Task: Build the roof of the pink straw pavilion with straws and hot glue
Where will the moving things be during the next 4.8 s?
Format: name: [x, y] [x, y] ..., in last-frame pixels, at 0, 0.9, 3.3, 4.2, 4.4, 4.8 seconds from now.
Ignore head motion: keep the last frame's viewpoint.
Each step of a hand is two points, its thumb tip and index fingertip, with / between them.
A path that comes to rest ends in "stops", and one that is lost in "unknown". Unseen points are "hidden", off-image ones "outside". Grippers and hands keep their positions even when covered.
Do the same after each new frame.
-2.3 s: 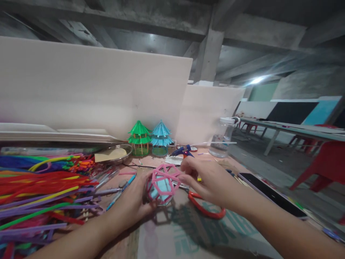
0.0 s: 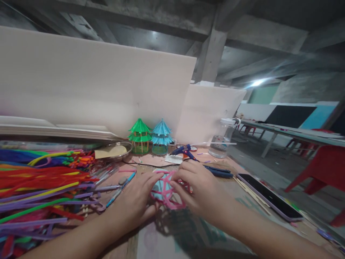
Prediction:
pink straw pavilion frame: [168, 190] [163, 181] [164, 181] [162, 183] [162, 183] [168, 186]
left hand: [158, 199]/[165, 176] [155, 193]/[160, 171] [158, 197]/[160, 171] [158, 195]/[162, 171] stops
right hand: [172, 179]/[172, 186] [180, 179]/[172, 177] [212, 218]/[201, 208] [177, 178]/[170, 179] [176, 179]/[169, 179] [177, 173]/[175, 177]

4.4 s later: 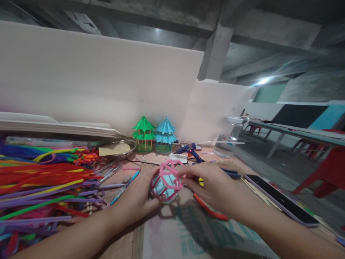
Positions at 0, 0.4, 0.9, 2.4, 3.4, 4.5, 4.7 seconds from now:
pink straw pavilion frame: [167, 182] [173, 185] [175, 188] [167, 176] [168, 181] stops
right hand: [182, 178]/[174, 178] [184, 172]/[181, 177] [180, 181]/[178, 185] [189, 177]/[185, 178] [180, 177]/[176, 178] [185, 165]/[184, 171] [198, 155]/[193, 163]

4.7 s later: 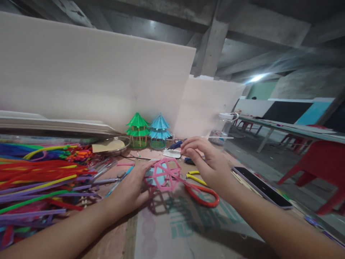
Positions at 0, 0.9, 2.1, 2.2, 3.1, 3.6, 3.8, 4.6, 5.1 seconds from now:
left hand: [152, 185]/[158, 163] [154, 185]/[158, 164] [154, 185]/[158, 164] [154, 183]/[156, 162] [152, 177]/[149, 155] [154, 182]/[150, 159] [154, 182]/[150, 159] [154, 181]/[151, 162] [153, 181]/[150, 162]
right hand: [186, 149]/[182, 157] [181, 155]/[181, 165] [175, 162]/[178, 169] [178, 157]/[179, 162] [173, 164]/[171, 162] [172, 165]/[170, 167] [173, 162]/[171, 161] [175, 167]/[172, 171] [177, 171]/[173, 173]

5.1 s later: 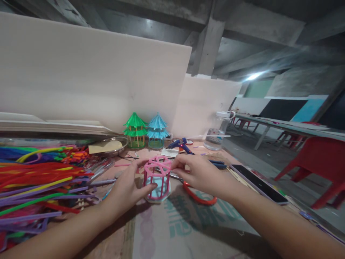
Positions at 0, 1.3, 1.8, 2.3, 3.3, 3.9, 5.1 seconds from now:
pink straw pavilion frame: [157, 178] [159, 177] [159, 177] [156, 171] [155, 175] stops
left hand: [151, 181]/[148, 162] [153, 183]/[156, 164] [152, 184]/[158, 165] [152, 181]/[151, 160] [142, 151]/[137, 158] [164, 176]/[165, 180] [148, 154]/[150, 157]
right hand: [175, 170]/[171, 173] [169, 170]/[166, 172] [165, 177]/[168, 183] [170, 164]/[167, 164] [179, 152]/[181, 157] [166, 185]/[145, 184] [170, 162]/[175, 173]

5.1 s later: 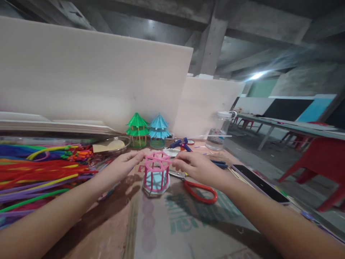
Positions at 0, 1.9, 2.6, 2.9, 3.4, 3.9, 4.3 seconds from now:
right hand: [171, 161]/[177, 172] [166, 173]/[161, 173] [164, 174]/[162, 179] [163, 176]/[162, 180] [163, 170]/[167, 176] stops

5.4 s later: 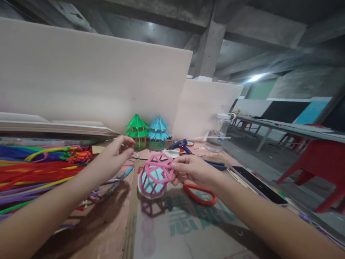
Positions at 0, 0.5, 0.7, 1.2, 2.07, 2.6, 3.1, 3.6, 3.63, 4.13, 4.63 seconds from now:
pink straw pavilion frame: [155, 176] [158, 182] [157, 184] [158, 184] [159, 186] [161, 186] [162, 187] [150, 183] [150, 183] [145, 185] [153, 178]
left hand: [140, 143]/[132, 150] [159, 178]/[160, 159] [158, 180]/[164, 161] [158, 181]/[164, 156] [151, 181]/[167, 167] [157, 181]/[171, 178] [156, 186]/[165, 190] [132, 138]/[132, 152] [133, 137]/[133, 152] [142, 134]/[136, 150] [85, 111]/[76, 121]
right hand: [169, 166]/[170, 172] [164, 172]/[172, 172] [170, 177]/[172, 176] [169, 182]/[173, 175] [166, 188]/[172, 180] [183, 163]/[185, 165] [196, 151]/[191, 148] [191, 149]/[191, 152] [190, 149]/[190, 152] [151, 181]/[150, 183] [174, 172]/[164, 167]

